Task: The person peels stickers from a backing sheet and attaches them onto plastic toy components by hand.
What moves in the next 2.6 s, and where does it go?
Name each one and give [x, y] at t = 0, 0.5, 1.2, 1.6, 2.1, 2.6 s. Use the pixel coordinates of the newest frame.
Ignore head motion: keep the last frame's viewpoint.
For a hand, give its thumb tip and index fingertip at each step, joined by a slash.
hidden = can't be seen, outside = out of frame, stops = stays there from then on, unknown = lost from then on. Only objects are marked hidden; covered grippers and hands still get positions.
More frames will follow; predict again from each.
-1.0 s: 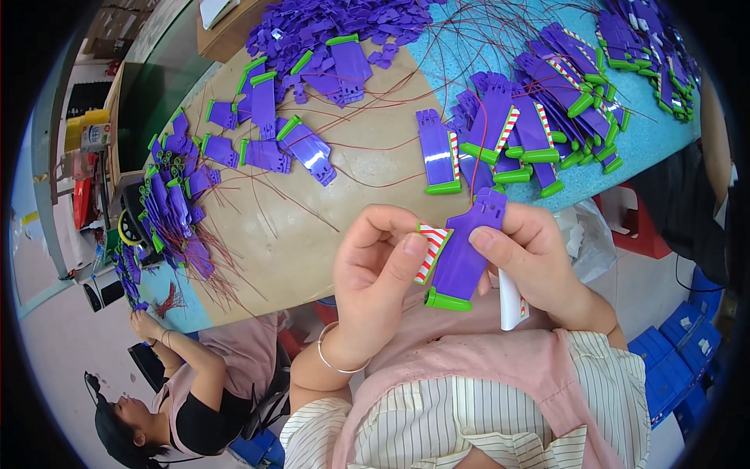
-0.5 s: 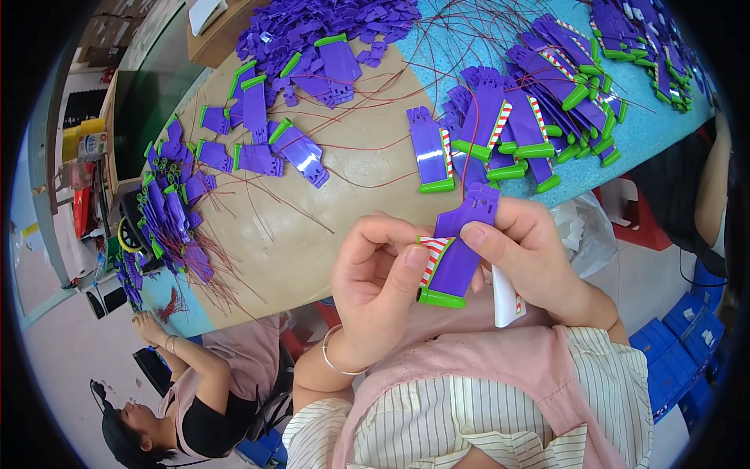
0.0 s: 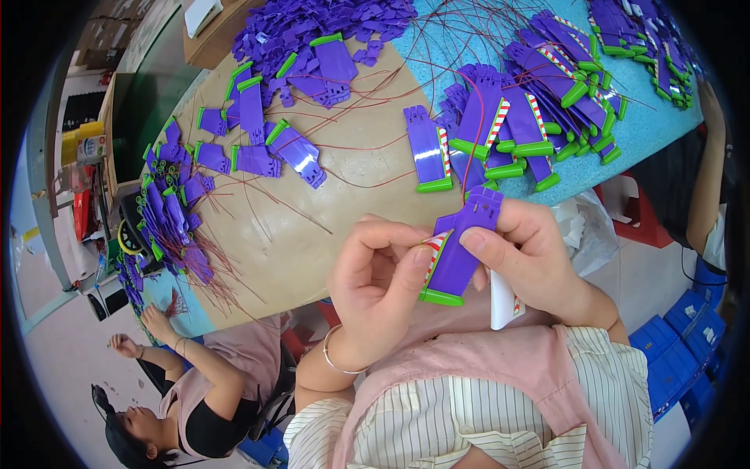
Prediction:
purple toy wing with green tip: [462, 249] [464, 234] [461, 232] [420, 148] stops
red and white striped sticker: [435, 253] [434, 233] [462, 259] [436, 155] stops
white sticker backing sheet: [505, 300] [495, 293] [497, 290] [501, 292] [441, 272] [425, 279]
left hand: [422, 256]/[410, 231] [417, 255]/[412, 236] [440, 277]/[437, 238] [446, 238]/[435, 198] [431, 258]/[419, 239] [401, 259]/[393, 243]
right hand: [463, 237]/[458, 250] [478, 243]/[463, 229] [491, 239]/[484, 187] [473, 247]/[466, 207] [448, 253]/[446, 245] [430, 241]/[426, 240]

